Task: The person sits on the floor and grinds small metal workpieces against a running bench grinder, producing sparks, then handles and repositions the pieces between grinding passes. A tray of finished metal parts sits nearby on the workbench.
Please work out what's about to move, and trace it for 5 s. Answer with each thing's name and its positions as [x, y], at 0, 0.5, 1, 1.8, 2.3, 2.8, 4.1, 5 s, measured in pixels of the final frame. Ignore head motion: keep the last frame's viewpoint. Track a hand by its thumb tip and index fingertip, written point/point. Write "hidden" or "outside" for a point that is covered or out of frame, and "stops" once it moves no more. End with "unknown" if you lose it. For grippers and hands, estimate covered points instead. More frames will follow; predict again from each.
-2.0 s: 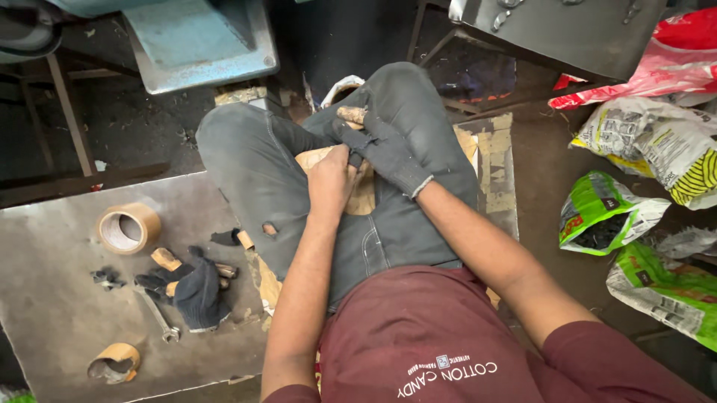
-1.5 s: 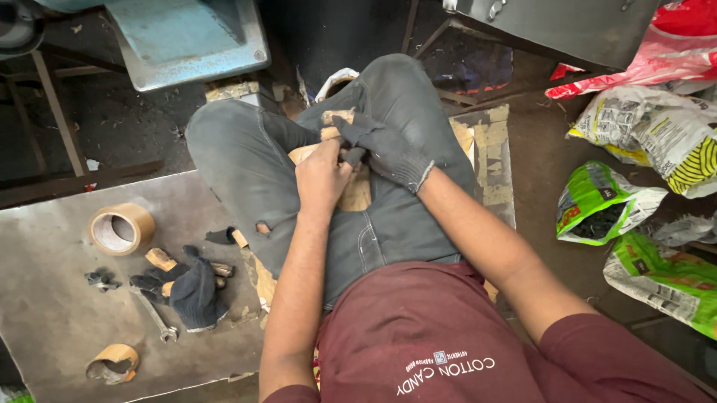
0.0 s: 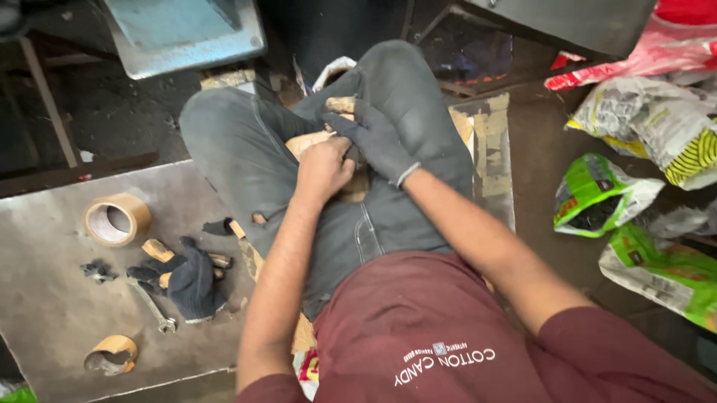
left hand: [350, 160]/[345, 153] [330, 150]/[329, 139] [344, 167]/[337, 160] [339, 153]/[341, 135] [345, 154]/[336, 148] [348, 162]/[341, 153] [337, 130]/[361, 108] [388, 136]/[390, 108]
right hand: [333, 124]/[331, 106] [350, 132]/[354, 118] [354, 135]/[351, 106] [342, 113]/[329, 107] [342, 120]/[324, 120] [334, 119]/[332, 105] [350, 152]/[351, 129] [397, 111]/[385, 96]

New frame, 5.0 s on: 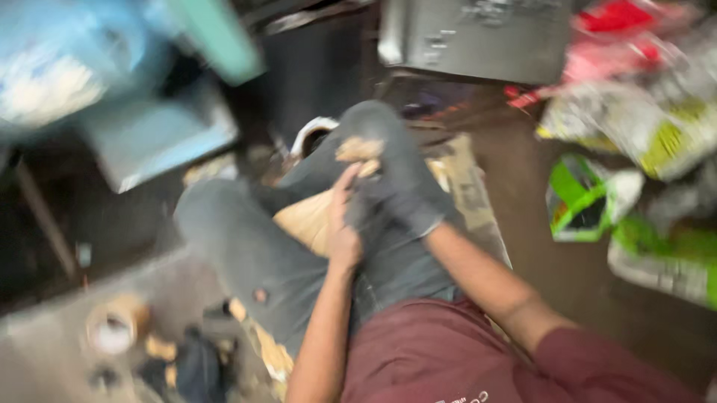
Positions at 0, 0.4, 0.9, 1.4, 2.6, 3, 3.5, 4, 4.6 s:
small shiny metal workpiece: hidden hidden hidden hidden hidden hidden hidden [309, 143] [309, 170]
left hand: [363, 196]/[360, 170] [269, 307]/[260, 291] [250, 298]/[248, 296] [251, 301]/[236, 292] [357, 233]/[366, 211] [336, 230]/[335, 206] [334, 216]/[328, 190] [304, 177]/[291, 152] [311, 188]/[285, 157]
right hand: [368, 168]/[355, 156] [374, 134]/[368, 122] [357, 148]/[352, 137] [359, 146]/[351, 132] [347, 177]/[334, 164] [434, 44]/[434, 24] [422, 25]/[423, 8] [327, 163]/[324, 133] [324, 185]/[320, 172]

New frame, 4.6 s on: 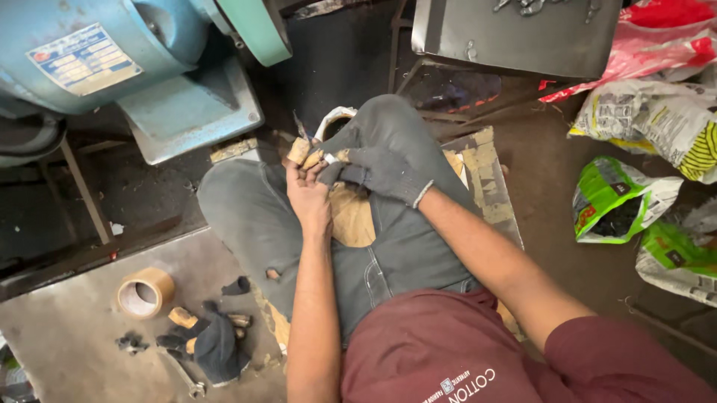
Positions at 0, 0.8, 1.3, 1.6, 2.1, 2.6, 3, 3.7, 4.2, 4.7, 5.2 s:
small shiny metal workpiece: [329, 159] [295, 94] [305, 104] [298, 90] [314, 111] [302, 74] [309, 131] [298, 86] [306, 89] [299, 73] hidden
small shiny metal workpiece: [472, 50] [472, 50] [472, 50] [472, 50] [472, 50] [472, 50] [472, 50] [472, 50] [472, 50] [472, 50] [394, 89]
left hand: [331, 177]/[307, 145] [289, 117]/[298, 107] [297, 123]/[298, 109] [294, 112]/[296, 97] [300, 119]/[302, 125] [280, 104]/[296, 90] [295, 125]/[293, 108] [292, 105]/[288, 99] [293, 108]/[301, 97] [283, 118]/[290, 106] [343, 120]/[343, 103]
right hand: [343, 174]/[340, 161] [297, 104]/[303, 109] [309, 118]/[315, 118] [297, 96]/[305, 103] [316, 109]/[306, 98] [309, 65]/[303, 64] [312, 120]/[314, 123] [303, 96]/[302, 87] [315, 76]/[312, 75] [321, 71]/[318, 62] [433, 29]/[444, 11]

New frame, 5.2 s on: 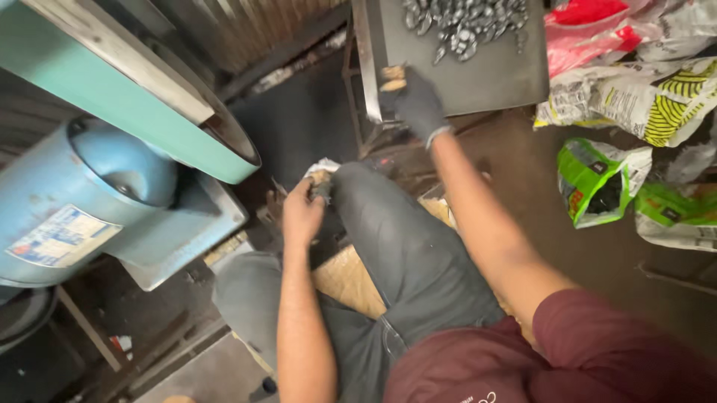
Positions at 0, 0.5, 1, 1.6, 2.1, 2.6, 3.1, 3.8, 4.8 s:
small shiny metal workpiece: [362, 160] [298, 213] [285, 205] [269, 195] [263, 185] [271, 176] [289, 194] [291, 193] [287, 186]
left hand: [322, 194]/[317, 178] [280, 209]/[270, 196] [291, 217]/[270, 208] [268, 206]/[273, 201] [268, 211]/[272, 188] [273, 200]/[271, 183] [279, 199]/[281, 201] [281, 209]/[273, 194] [274, 198]/[277, 191]
right hand: [382, 95]/[387, 78] [300, 210]/[297, 204] [305, 231]/[311, 231] [279, 209]/[291, 207] [274, 199]/[284, 194] [270, 185]/[271, 184] [294, 194]/[283, 185] [298, 198]/[298, 185] [291, 185]/[287, 170]

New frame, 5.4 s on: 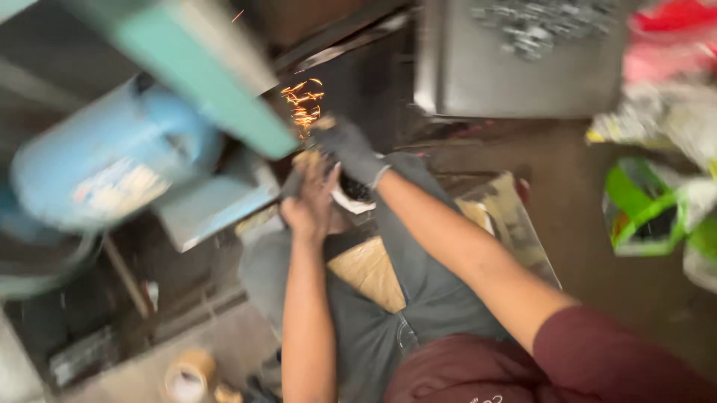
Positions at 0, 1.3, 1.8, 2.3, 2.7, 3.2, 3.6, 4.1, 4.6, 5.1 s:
small shiny metal workpiece: hidden hidden hidden [316, 180] [309, 154] [313, 156] [314, 161] [315, 147] [330, 174] [304, 160]
left hand: [291, 186]/[305, 160] [376, 187]/[356, 151] [341, 181]/[317, 159] [318, 188]/[305, 173] [303, 181]/[307, 162] [312, 182]/[312, 166] [314, 183]/[306, 172] [308, 173]/[317, 158] [316, 188]/[309, 172] [302, 173]/[296, 168]

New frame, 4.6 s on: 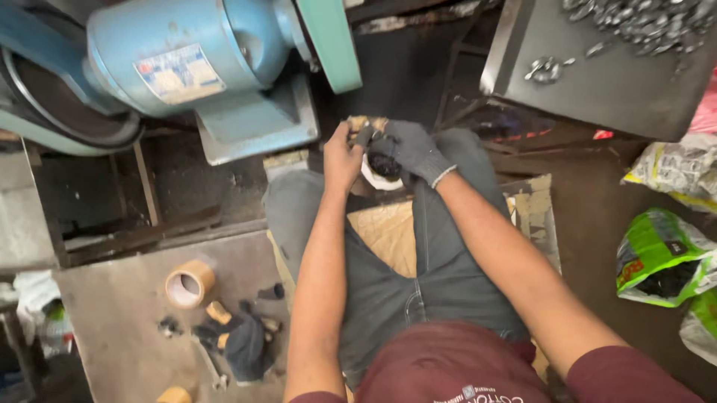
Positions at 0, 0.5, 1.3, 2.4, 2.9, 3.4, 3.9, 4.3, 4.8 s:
small shiny metal workpiece: [371, 132] [349, 111] [365, 96] hidden hidden hidden hidden hidden hidden
small shiny metal workpiece: hidden hidden hidden hidden [391, 132] [355, 109] [384, 93] [362, 88] [382, 124]
left hand: [353, 143]/[350, 125] [344, 124]/[339, 118] [344, 119]/[360, 107] [418, 137]/[417, 94] [388, 138]/[366, 97] [351, 126]/[350, 111] [376, 106]/[370, 83] [364, 96]/[354, 77] [362, 128]/[365, 117]
right hand: [374, 139]/[376, 125] [358, 117]/[363, 117] [375, 82]/[372, 86] [439, 109]/[444, 96] [390, 153]/[388, 138] [361, 121]/[362, 122] [385, 105]/[388, 107] [376, 93]/[378, 97] [391, 121]/[379, 111]

